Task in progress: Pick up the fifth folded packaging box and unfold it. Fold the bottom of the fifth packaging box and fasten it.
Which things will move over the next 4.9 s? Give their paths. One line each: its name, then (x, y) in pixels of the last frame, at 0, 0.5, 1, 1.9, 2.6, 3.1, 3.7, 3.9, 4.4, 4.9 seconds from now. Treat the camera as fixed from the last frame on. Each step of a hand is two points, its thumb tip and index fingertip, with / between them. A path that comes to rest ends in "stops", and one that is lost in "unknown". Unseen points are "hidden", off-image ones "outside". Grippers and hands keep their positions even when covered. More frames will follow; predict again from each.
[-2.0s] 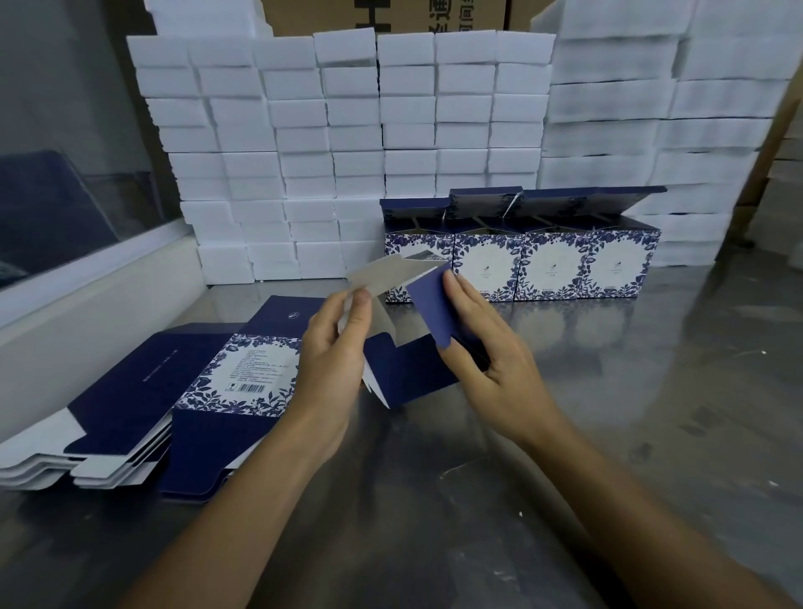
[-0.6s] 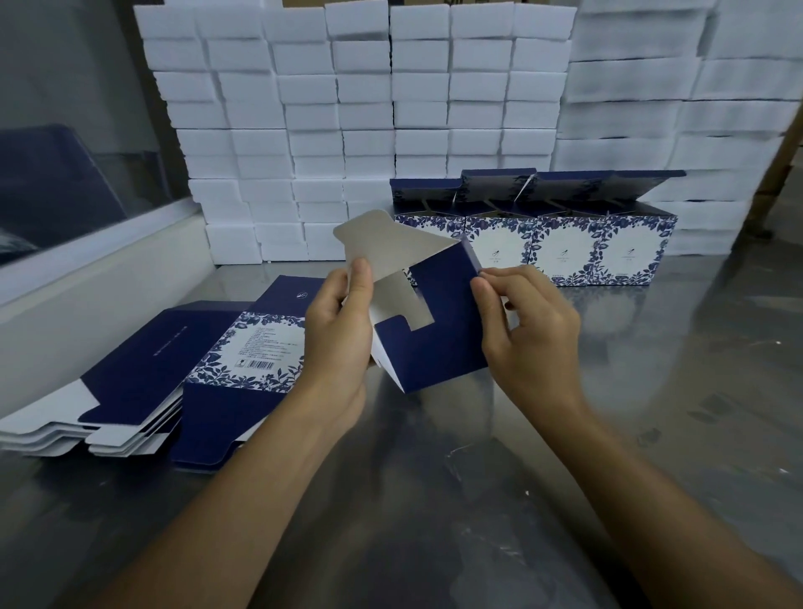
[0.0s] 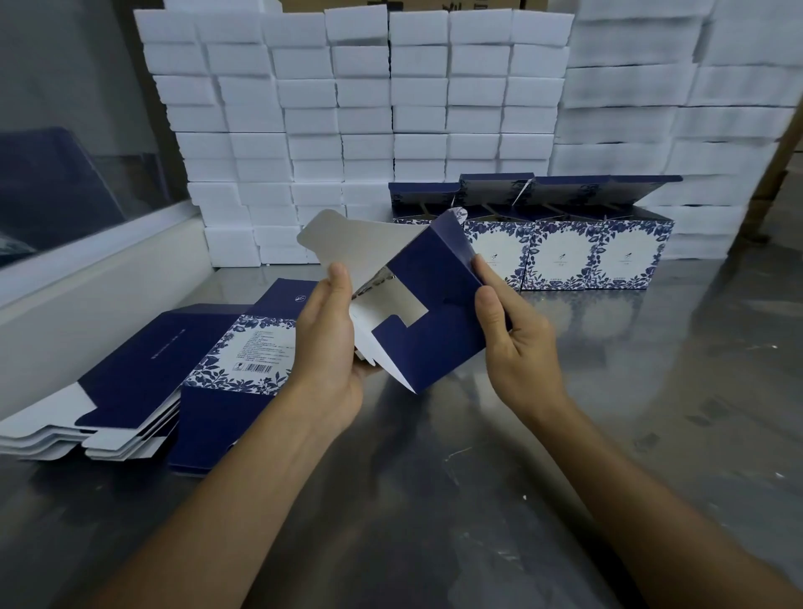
navy floral packaging box: (408, 301) (415, 312) (458, 326) (449, 332) (458, 315) (466, 306) (458, 306) (449, 321) (447, 321) (444, 307)
left hand: (345, 260)/(374, 268) (368, 261)/(385, 292) (405, 276)/(426, 259) (399, 292)/(381, 333) (420, 303)/(390, 332) (421, 313)/(414, 271) (424, 311)/(407, 273) (418, 311)/(393, 274) (400, 290)/(401, 270) (416, 301)/(421, 276)
right hand: (483, 290)/(476, 258) (460, 311)/(471, 252) (506, 275)/(494, 290) (500, 274)/(492, 301) (528, 264)/(514, 300) (551, 268)/(522, 287) (523, 275)/(509, 287) (499, 284)/(502, 279) (488, 288)/(484, 273) (444, 304)/(456, 284)

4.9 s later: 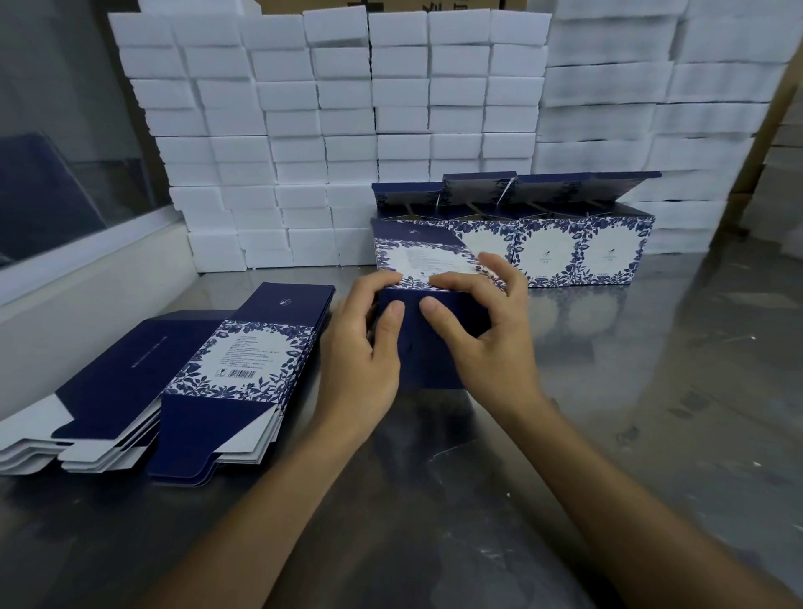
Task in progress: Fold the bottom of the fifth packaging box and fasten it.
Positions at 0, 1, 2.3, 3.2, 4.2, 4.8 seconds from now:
navy floral packaging box: (424, 308) (423, 311) (412, 312) (418, 308) (402, 276) (422, 292)
left hand: (396, 302)/(401, 277) (392, 304)/(405, 287) (392, 328)/(355, 263) (405, 324)/(361, 272) (396, 300)/(375, 295) (396, 305)/(373, 294)
right hand: (425, 305)/(435, 285) (443, 302)/(435, 301) (430, 325)/(468, 250) (434, 301)/(469, 260) (468, 296)/(466, 275) (473, 290)/(445, 294)

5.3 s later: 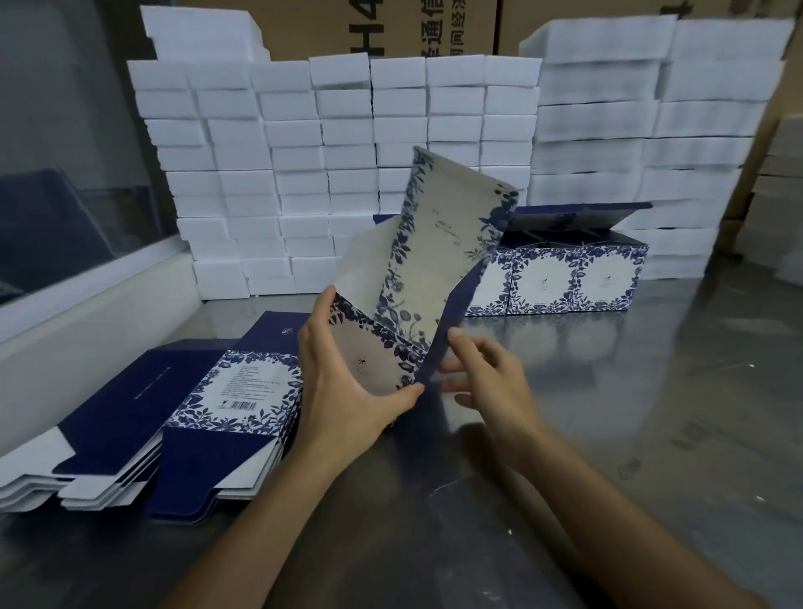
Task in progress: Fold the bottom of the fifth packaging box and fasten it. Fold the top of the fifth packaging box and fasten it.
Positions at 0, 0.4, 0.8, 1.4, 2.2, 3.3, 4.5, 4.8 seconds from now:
navy floral packaging box: (404, 308) (408, 321) (408, 329) (411, 336) (425, 328) (403, 350) (402, 335) (402, 341)
left hand: (422, 389)/(337, 286) (422, 390)/(353, 287) (412, 394)/(364, 289) (419, 399)/(367, 289) (443, 402)/(371, 284) (345, 290)/(368, 317) (349, 334)/(355, 369) (344, 340)/(348, 367)
right hand: (452, 326)/(445, 346) (436, 330)/(442, 389) (434, 347)/(446, 395) (463, 345)/(473, 382) (480, 324)/(464, 345) (451, 316)/(440, 315) (454, 321)/(456, 297) (454, 322)/(452, 302)

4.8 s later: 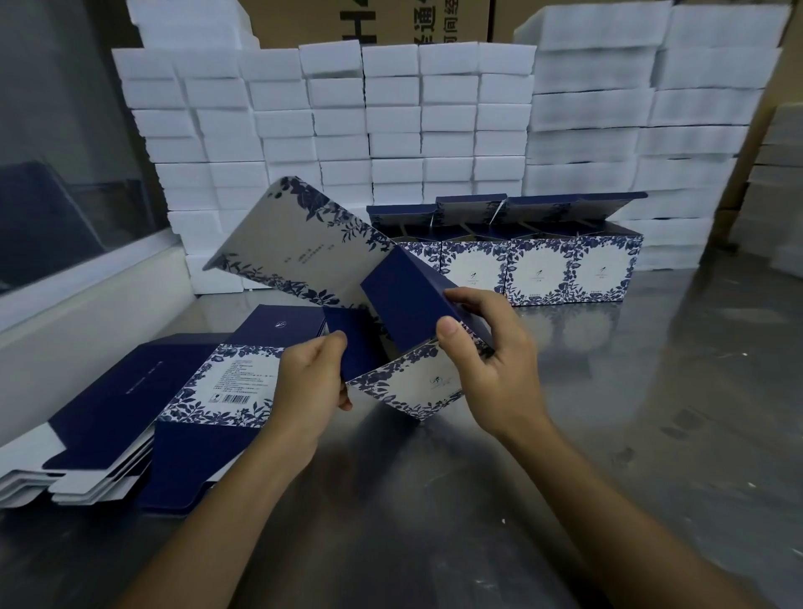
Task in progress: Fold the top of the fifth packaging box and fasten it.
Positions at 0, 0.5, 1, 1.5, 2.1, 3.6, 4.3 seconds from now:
navy floral packaging box: (395, 333) (398, 351) (378, 343) (406, 354) (418, 347) (392, 306) (400, 312)
left hand: (338, 332)/(342, 359) (317, 323)/(322, 347) (297, 302)/(336, 302) (327, 298)/(350, 291) (378, 340)/(389, 327) (390, 330)/(368, 326) (393, 338)/(370, 322)
right hand: (447, 313)/(445, 293) (459, 303)/(446, 321) (448, 313)/(455, 325) (452, 307)/(419, 331) (485, 296)/(467, 319) (395, 328)/(457, 298) (447, 306)/(433, 319)

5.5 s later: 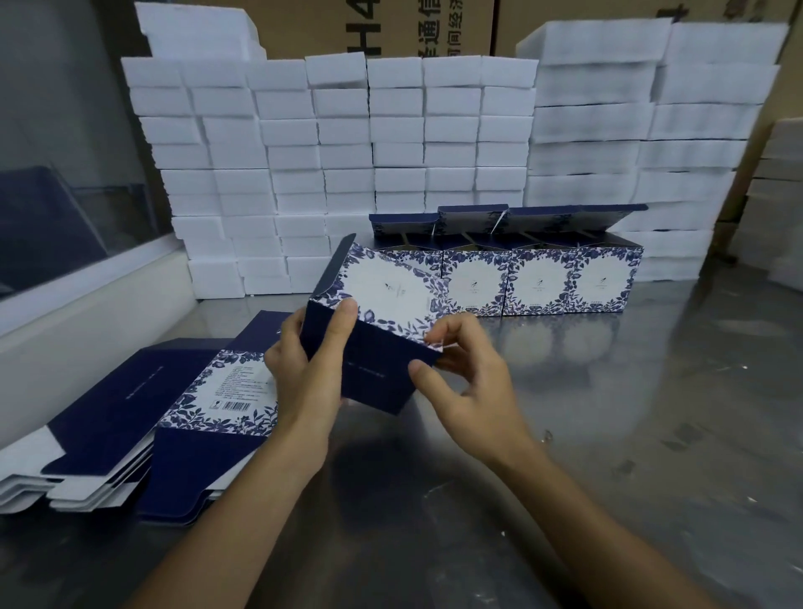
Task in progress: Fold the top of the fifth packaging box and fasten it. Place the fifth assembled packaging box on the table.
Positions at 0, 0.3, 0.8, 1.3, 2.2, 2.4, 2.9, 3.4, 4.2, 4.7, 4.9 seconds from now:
navy floral packaging box: (374, 326) (366, 342) (393, 364) (409, 372) (416, 351) (412, 351) (401, 357) (414, 360) (589, 332) (642, 310) (629, 303)
left hand: (351, 303)/(329, 303) (338, 315)/(317, 317) (365, 327)/(362, 288) (380, 317)/(385, 306) (394, 336)/(403, 326) (388, 331)/(395, 318) (371, 328)/(381, 322) (379, 341)/(393, 317) (431, 399)/(430, 400) (426, 379)/(428, 378) (424, 377)/(425, 376)
right hand: (414, 360)/(426, 346) (445, 331)/(445, 353) (440, 360)/(452, 268) (441, 319)/(460, 312) (413, 337)/(417, 327) (419, 334)/(419, 319) (432, 332)/(427, 319) (453, 337)/(444, 316) (552, 339)/(600, 292) (609, 313)/(673, 273) (600, 304)/(659, 268)

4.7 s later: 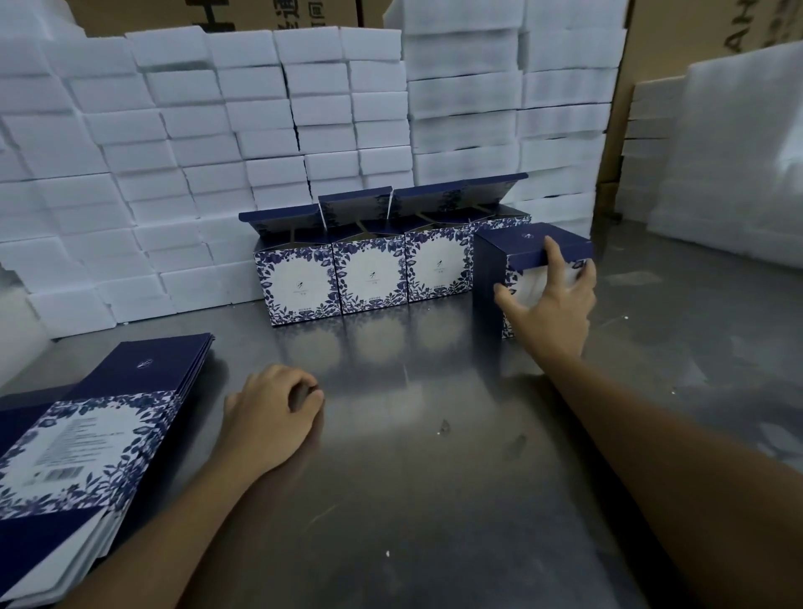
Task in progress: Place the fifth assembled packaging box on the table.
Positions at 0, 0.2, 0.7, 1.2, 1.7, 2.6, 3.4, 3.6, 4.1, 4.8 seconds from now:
navy floral packaging box: (527, 279) (516, 273) (514, 266) stops
navy floral packaging box: (31, 455) (31, 455) (31, 455) (31, 455) (31, 455) (41, 471) (179, 371) (221, 367) (327, 355) (325, 350)
left hand: (319, 387)/(321, 387) (317, 385)/(319, 384) (318, 385)/(320, 383) (318, 385)/(318, 384) (309, 393)/(305, 406) (164, 416)/(116, 420) (268, 408)/(274, 329) (302, 404)/(305, 364) (165, 435)/(210, 364) (239, 378)/(246, 372)
right hand: (498, 285)/(549, 238) (490, 278)/(538, 235) (488, 269)/(537, 229) (489, 288)/(573, 271) (424, 354)/(421, 354) (366, 377)/(368, 380) (289, 355)/(270, 367) (327, 355)/(306, 361) (421, 350)/(406, 350) (402, 300)/(363, 314)

